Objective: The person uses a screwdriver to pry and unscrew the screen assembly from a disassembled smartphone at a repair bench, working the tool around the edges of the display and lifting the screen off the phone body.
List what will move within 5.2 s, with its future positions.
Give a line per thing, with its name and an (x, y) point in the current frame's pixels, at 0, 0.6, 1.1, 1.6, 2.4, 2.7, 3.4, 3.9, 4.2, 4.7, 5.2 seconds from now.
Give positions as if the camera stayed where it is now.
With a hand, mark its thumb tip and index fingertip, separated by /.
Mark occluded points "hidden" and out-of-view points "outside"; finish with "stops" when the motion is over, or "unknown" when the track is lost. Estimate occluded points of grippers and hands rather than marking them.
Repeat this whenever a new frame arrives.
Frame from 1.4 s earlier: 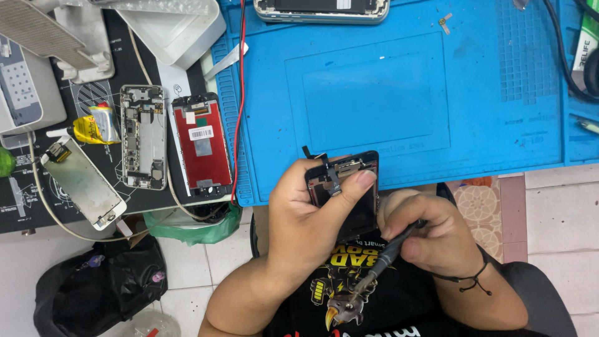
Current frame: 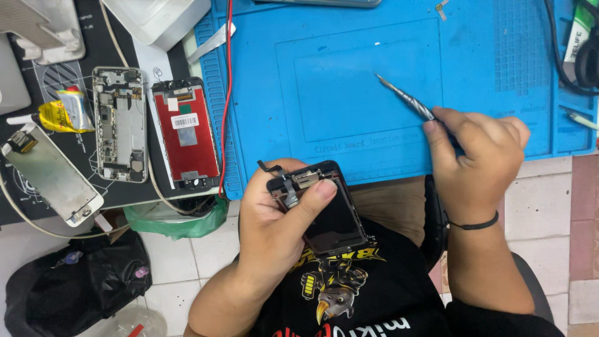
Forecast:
black phone screen assembly with flex cable: (318, 208) (337, 202) (343, 214) (345, 218) (352, 221) (351, 222) (351, 226) stops
left hand: (326, 189)/(313, 179) (355, 214)/(339, 191) (362, 227)/(352, 205) (365, 233)/(355, 208) (363, 236)/(356, 214) (361, 235)/(356, 215) (359, 237)/(353, 219) stops
right hand: (427, 122)/(436, 118) (368, 213)/(384, 198) (374, 218)/(385, 204) (376, 218)/(387, 207) (379, 218)/(393, 208) (376, 216)/(392, 204) (373, 221)/(394, 210) (376, 220)/(394, 211) (376, 222)/(392, 212) (376, 222)/(395, 212) (378, 226)/(402, 215)

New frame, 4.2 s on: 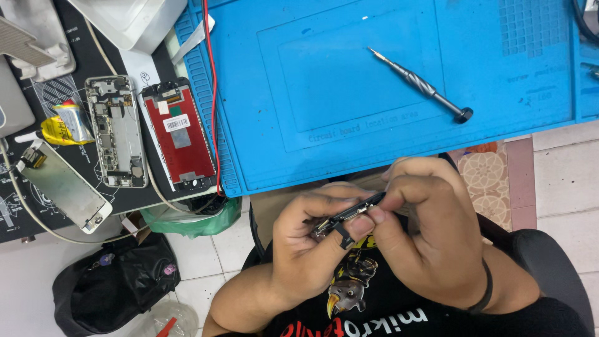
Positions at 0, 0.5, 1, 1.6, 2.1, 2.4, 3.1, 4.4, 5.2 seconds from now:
black phone screen assembly with flex cable: (348, 214) (348, 215) (350, 217) (352, 213) (352, 216) (352, 218) (338, 224) (332, 209) (332, 213)
left hand: (359, 227)/(348, 207) (359, 227)/(350, 208) (361, 229)/(352, 210) (362, 228)/(357, 206) (362, 228)/(361, 209) (362, 228)/(361, 210) (343, 234)/(338, 209) (345, 219)/(334, 198) (344, 222)/(335, 201)
right hand: (375, 208)/(390, 196) (375, 207)/(394, 195) (378, 211)/(400, 198) (382, 217)/(387, 196) (381, 215)/(387, 202) (381, 217)/(386, 204) (370, 240)/(388, 207) (357, 201)/(371, 188) (356, 211)/(369, 198)

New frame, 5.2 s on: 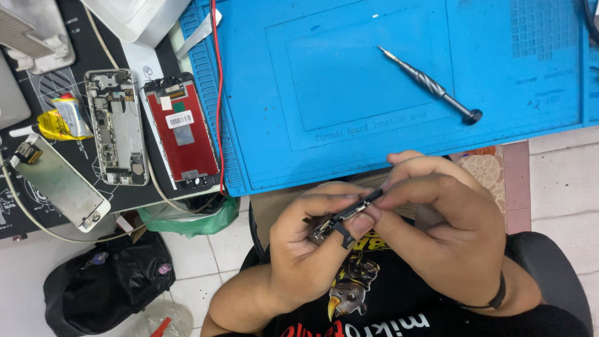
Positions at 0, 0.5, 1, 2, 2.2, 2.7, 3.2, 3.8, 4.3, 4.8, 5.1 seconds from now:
black phone screen assembly with flex cable: (347, 215) (342, 204) (313, 203) (327, 205) (328, 206) (327, 208) (331, 210) (337, 216) (328, 208) (315, 189) (309, 189)
silver precision screwdriver: (430, 84) (430, 84) (428, 82) (457, 171) (457, 170) (454, 172) (456, 175) (461, 178) (462, 176) (441, 178) (433, 177)
left hand: (359, 225)/(351, 203) (351, 217)/(343, 187) (307, 182)/(292, 159) (335, 199)/(324, 175) (336, 202)/(327, 178) (338, 205)/(329, 181) (341, 207)/(332, 183) (346, 214)/(337, 188) (337, 206)/(304, 160) (328, 186)/(305, 177) (325, 188)/(302, 178)
right hand: (372, 214)/(388, 201) (382, 201)/(401, 169) (435, 99)/(446, 84) (489, 190)/(492, 153) (480, 189)/(491, 154) (478, 194)/(486, 159) (492, 190)/(490, 159) (485, 208)/(494, 163) (485, 213)/(488, 172) (474, 212)/(474, 193) (462, 215)/(452, 198)

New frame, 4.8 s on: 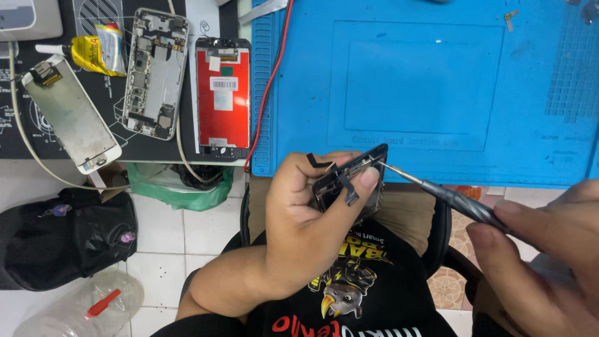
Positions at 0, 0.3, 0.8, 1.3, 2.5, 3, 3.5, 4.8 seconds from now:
black phone screen assembly with flex cable: (352, 183) (348, 181) (349, 181) (312, 190) (395, 190) (373, 183) (325, 176) hidden
silver precision screwdriver: (461, 203) (454, 201) (455, 202) (375, 194) (465, 171) (470, 129) (424, 125) (424, 125)
left hand: (365, 183)/(344, 168) (364, 183)/(343, 168) (366, 184)/(347, 176) (325, 177)/(303, 165) (427, 163)/(411, 155) (396, 154)/(379, 143) (344, 144)/(331, 132) unknown
right hand: (488, 240)/(498, 221) (477, 240)/(476, 221) (477, 239)/(498, 218) (449, 240)/(466, 215) (511, 191)/(532, 164) (495, 139)/(515, 118) outside outside

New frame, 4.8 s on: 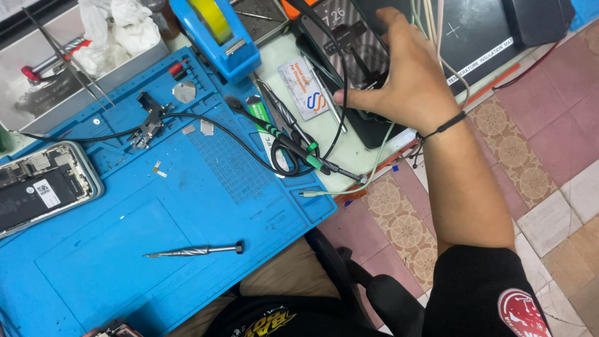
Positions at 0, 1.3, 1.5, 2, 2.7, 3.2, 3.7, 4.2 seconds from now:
black phone screen assembly with flex cable: hidden (142, 335) outside outside outside stops
silver precision screwdriver: (195, 251) (220, 234) (225, 229) (238, 229) (241, 227) (240, 227) (253, 254) (269, 279)
right hand: (343, 101)/(384, 11) (187, 276)/(175, 264) (193, 268)/(183, 260) (205, 262)/(194, 256) (207, 259)/(199, 251) (207, 260)/(197, 250) (213, 290)/(203, 279) (232, 319)/(220, 305)

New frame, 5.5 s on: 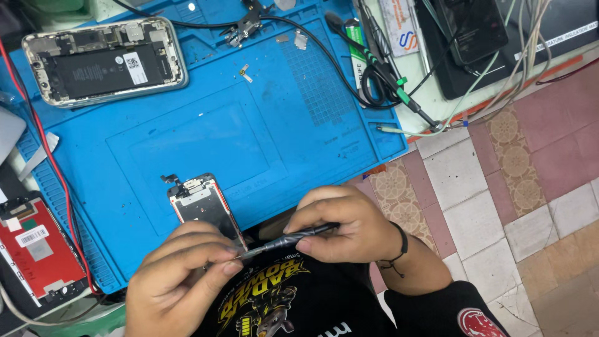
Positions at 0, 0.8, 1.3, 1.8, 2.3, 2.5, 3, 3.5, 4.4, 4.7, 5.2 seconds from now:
black phone screen assembly with flex cable: (206, 217) (218, 218) (219, 214) (217, 217) (227, 215) (223, 224) (205, 247) (190, 273) (196, 273) (198, 273) (204, 273)
silver precision screwdriver: (284, 242) (309, 169) (272, 222) (268, 227) (271, 220) (270, 232) (268, 266) (310, 211) (310, 195) (296, 202) (297, 204)
left hand: (239, 266)/(232, 252) (237, 214)/(168, 161) (221, 240)/(171, 199) (207, 230)/(166, 208) (208, 212)/(172, 191) (206, 221)/(192, 191) (192, 231)/(183, 211) (187, 255)/(173, 239) (196, 260)/(183, 238) (200, 260)/(185, 237) (207, 260)/(194, 240)
right hand: (301, 246)/(294, 230) (321, 177)/(320, 166) (293, 228)/(280, 223) (286, 232)/(272, 230) (288, 226)/(272, 224) (287, 236)/(273, 234) (288, 267)/(274, 262) (334, 226)/(325, 195) (326, 210)/(326, 180) (314, 214)/(310, 186) (317, 212)/(310, 187)

